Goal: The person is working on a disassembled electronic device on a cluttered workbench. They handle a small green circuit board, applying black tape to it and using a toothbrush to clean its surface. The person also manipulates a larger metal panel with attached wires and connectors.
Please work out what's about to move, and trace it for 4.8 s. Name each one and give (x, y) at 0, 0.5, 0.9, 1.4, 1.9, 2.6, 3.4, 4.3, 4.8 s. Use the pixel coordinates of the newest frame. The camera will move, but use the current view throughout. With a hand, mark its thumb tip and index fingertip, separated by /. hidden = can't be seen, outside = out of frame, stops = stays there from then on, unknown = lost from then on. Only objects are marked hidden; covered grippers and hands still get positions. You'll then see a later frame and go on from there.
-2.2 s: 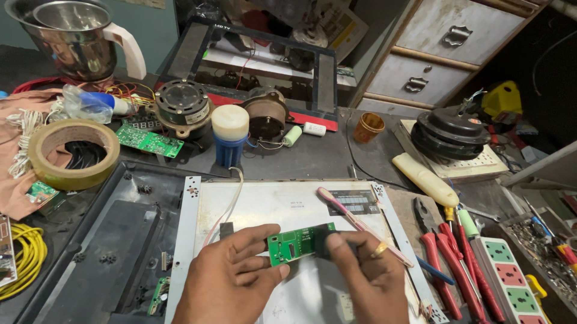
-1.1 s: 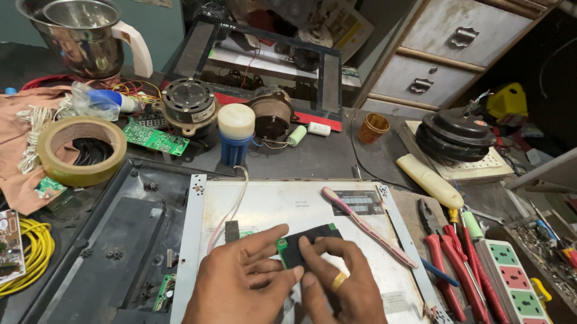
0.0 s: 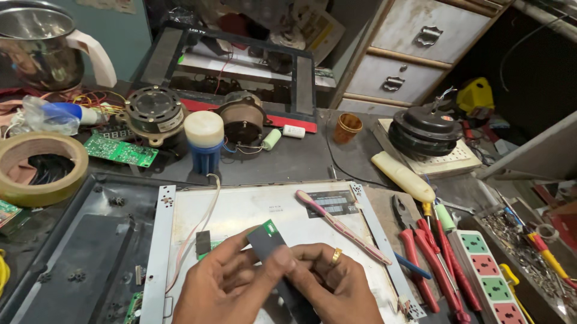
narrow green circuit board with black backing: (281, 268) (266, 274) (265, 299) (301, 288) (339, 258) (401, 251) (418, 234) (415, 231) (424, 241)
pink toothbrush: (342, 227) (342, 227) (328, 235) (306, 248) (281, 264) stops
left hand: (276, 255)/(263, 240) (253, 227)/(279, 239) (276, 255)/(293, 256) (281, 236)/(299, 240) (280, 242)/(276, 237) (376, 196)/(370, 198) (370, 195)/(369, 193) (369, 202)/(366, 195) (371, 200)/(370, 194)
right hand: (291, 266)/(284, 252) (338, 243)/(350, 223) (333, 251)/(336, 236) (343, 236)/(312, 249) (348, 250)/(340, 245) (412, 230)/(405, 228) (414, 245)/(427, 230) (413, 237)/(439, 238) (426, 247)/(439, 234)

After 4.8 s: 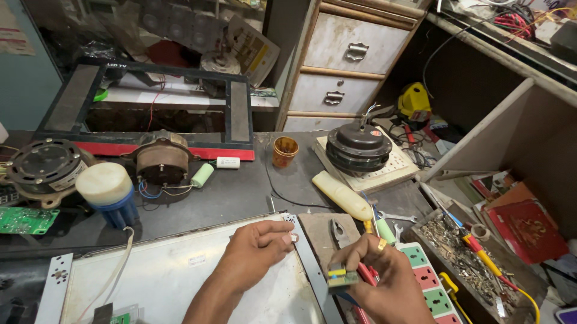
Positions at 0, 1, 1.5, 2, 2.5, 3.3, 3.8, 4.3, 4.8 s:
narrow green circuit board with black backing: (343, 279) (290, 289) (274, 277) (279, 283) (274, 290) (312, 276) (309, 281) stops
left hand: (292, 239)/(294, 230) (275, 276)/(287, 274) (264, 272)/(271, 274) (269, 281)/(281, 278) (269, 280)/(286, 272) (318, 271)/(314, 268) (318, 275)/(312, 269) stops
right hand: (346, 284)/(355, 270) (315, 254)/(305, 269) (312, 263)/(305, 272) (302, 278)/(296, 282) (283, 301)/(289, 300) outside outside outside outside

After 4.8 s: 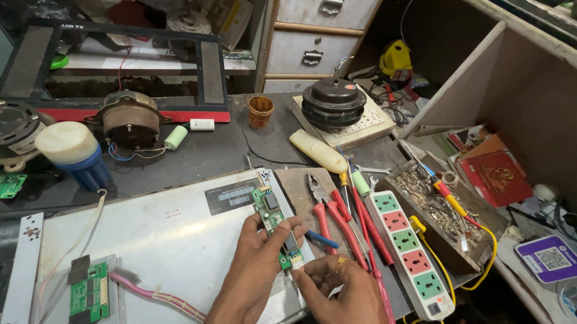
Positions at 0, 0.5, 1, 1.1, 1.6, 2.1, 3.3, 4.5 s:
narrow green circuit board with black backing: (277, 227) (279, 226) (279, 226) (279, 226) (279, 227) (280, 226) (275, 225) (260, 214)
left hand: (285, 218)/(281, 216) (286, 218)/(279, 216) (289, 219)/(282, 217) (290, 219)/(282, 217) (290, 224)/(284, 217) (291, 224)/(286, 217) (284, 219)/(283, 216) (286, 196)/(283, 205)

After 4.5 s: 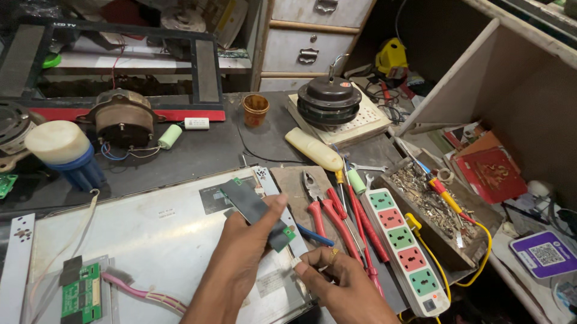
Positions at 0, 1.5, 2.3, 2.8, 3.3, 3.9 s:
narrow green circuit board with black backing: (257, 214) (276, 220) (278, 223) (280, 219) (294, 229) (298, 232)
left hand: (282, 196)/(279, 205) (298, 214)/(301, 226) (298, 214)/(305, 226) (303, 218)/(306, 229) (312, 237)/(315, 229) (248, 193)/(251, 204)
right hand: (300, 270)/(299, 274) (302, 265)/(301, 274) (303, 266)/(303, 274) (302, 266)/(300, 275) (329, 224)/(324, 211) (305, 219)/(299, 216)

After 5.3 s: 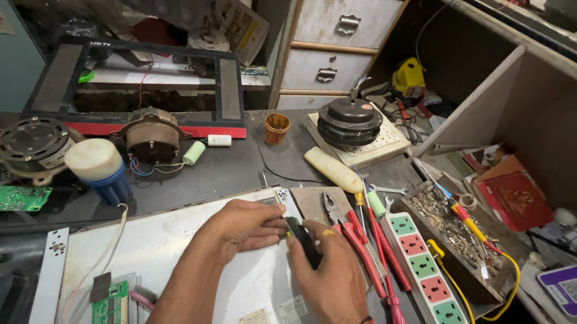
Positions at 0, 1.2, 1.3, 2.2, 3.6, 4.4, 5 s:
narrow green circuit board with black backing: (305, 245) (305, 243) (304, 243) (303, 246) (305, 245) (287, 274) (287, 274)
pink toothbrush: (144, 302) (144, 302) (144, 302) (144, 302) (144, 302) (144, 302) (192, 294)
large metal display panel: (189, 279) (189, 279) (189, 279) (189, 279) (189, 279) (189, 279) (183, 307)
left hand: (282, 208)/(284, 217) (284, 209)/(284, 216) (285, 209)/(285, 216) (285, 211)/(283, 220) (288, 210)/(283, 221) (67, 288)/(61, 278) (19, 319)/(16, 312)
right hand: (291, 243)/(309, 224) (288, 241)/(304, 220) (289, 242)/(302, 218) (289, 244)/(304, 221) (291, 245)/(302, 226) (301, 242)/(314, 233) (215, 315)/(219, 297)

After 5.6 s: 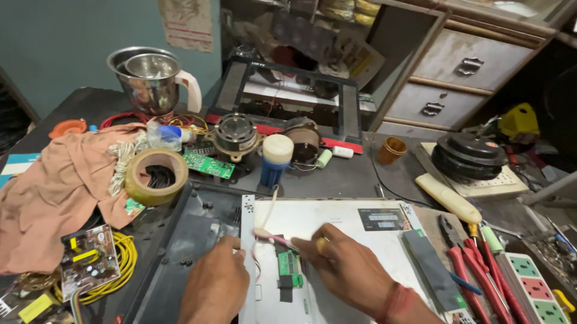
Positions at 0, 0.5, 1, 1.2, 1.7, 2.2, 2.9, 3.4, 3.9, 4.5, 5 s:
pink toothbrush: (290, 243) (368, 202) (450, 239) (445, 241) hidden hidden hidden hidden hidden hidden hidden
large metal display panel: (344, 267) (339, 268) (338, 269) (334, 268) (351, 260) (365, 239) (386, 226) (395, 209) (399, 204) stops
grey-white ribbon cable: hidden hidden hidden hidden hidden (321, 298) (321, 298) (321, 298) (321, 298) (310, 293) (305, 302)
left hand: (239, 253)/(238, 247) (238, 255)/(236, 244) (244, 249)/(238, 256) (244, 247)/(238, 254) (247, 218)/(244, 206) (236, 207)/(260, 207) (268, 232)/(273, 198) (283, 214)/(282, 192) (289, 210)/(275, 187) (291, 209)/(281, 188) (292, 210)/(280, 187)
right hand: (309, 255)/(291, 239) (384, 227)/(374, 209) (451, 256)/(458, 249) (436, 258)/(442, 257) (458, 251)/(455, 249) (486, 258)/(483, 234) (525, 222)/(514, 224) (533, 204)/(498, 209) (389, 278)/(385, 271) (310, 309)/(315, 288) outside

